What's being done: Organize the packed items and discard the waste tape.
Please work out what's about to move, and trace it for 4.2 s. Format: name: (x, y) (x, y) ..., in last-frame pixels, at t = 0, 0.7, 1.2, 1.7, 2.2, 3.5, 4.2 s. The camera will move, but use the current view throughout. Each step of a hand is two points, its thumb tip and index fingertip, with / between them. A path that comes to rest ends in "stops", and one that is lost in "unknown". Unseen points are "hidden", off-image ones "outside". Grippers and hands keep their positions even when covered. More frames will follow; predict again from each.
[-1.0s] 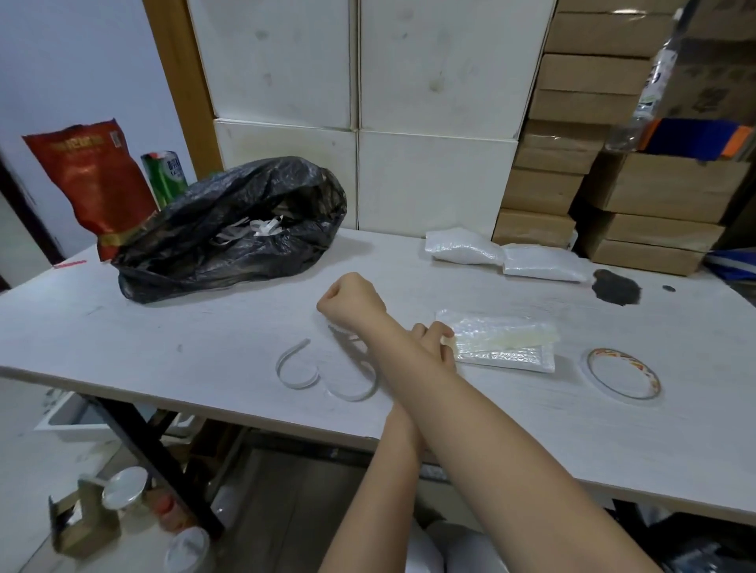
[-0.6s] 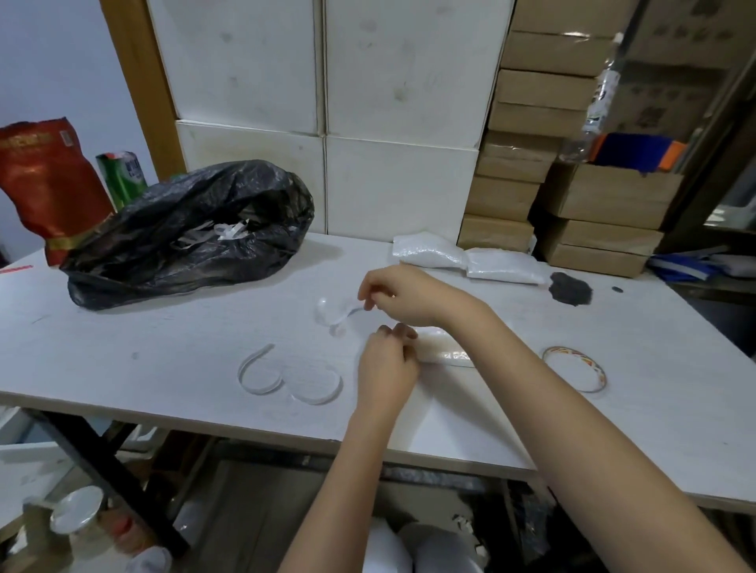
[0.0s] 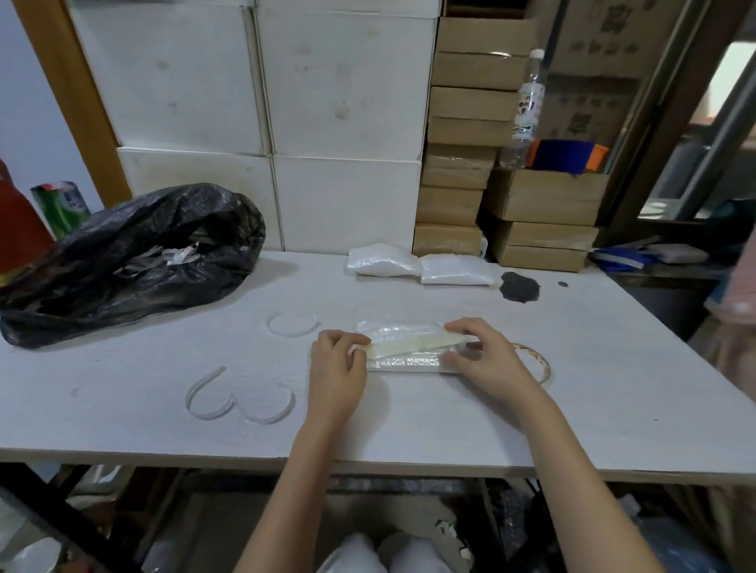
bubble-wrapped packet: (408, 347) (406, 347) (394, 356) (393, 355) (406, 362) (314, 290) (313, 256)
left hand: (354, 350)/(371, 342) (362, 326)/(349, 318) (363, 332)/(362, 319) (373, 315)/(373, 301) (404, 336)/(397, 320) (300, 295)/(297, 293) (305, 265)/(302, 258)
right hand: (444, 354)/(440, 330) (438, 325)/(447, 334) (394, 325)/(404, 295) (401, 340)/(411, 321) (414, 332)/(411, 316) (311, 295)/(318, 289) (312, 273)/(321, 254)

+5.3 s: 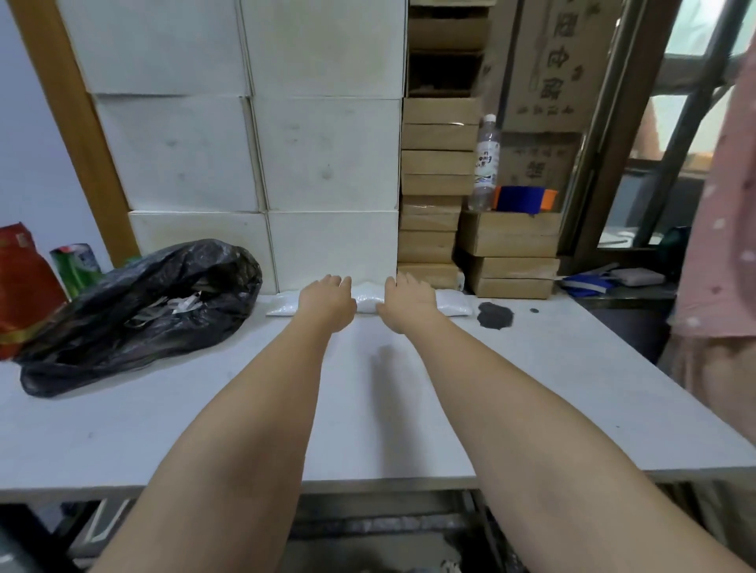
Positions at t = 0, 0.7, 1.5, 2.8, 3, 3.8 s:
short curled white tape backing strip: (274, 366) (274, 366) (274, 366) (207, 285) (197, 288) (191, 304)
heart-shaped white tape backing scraps: (243, 424) (243, 424) (238, 437) (190, 278) (184, 280) (179, 294)
left hand: (348, 292)/(343, 276) (360, 346)/(350, 321) (229, 447)/(210, 403) (200, 285)/(201, 284) (191, 284)/(188, 280) (166, 285)/(172, 300)
right hand: (385, 296)/(394, 275) (401, 345)/(408, 320) (263, 432)/(268, 373) (202, 281)/(197, 280) stops

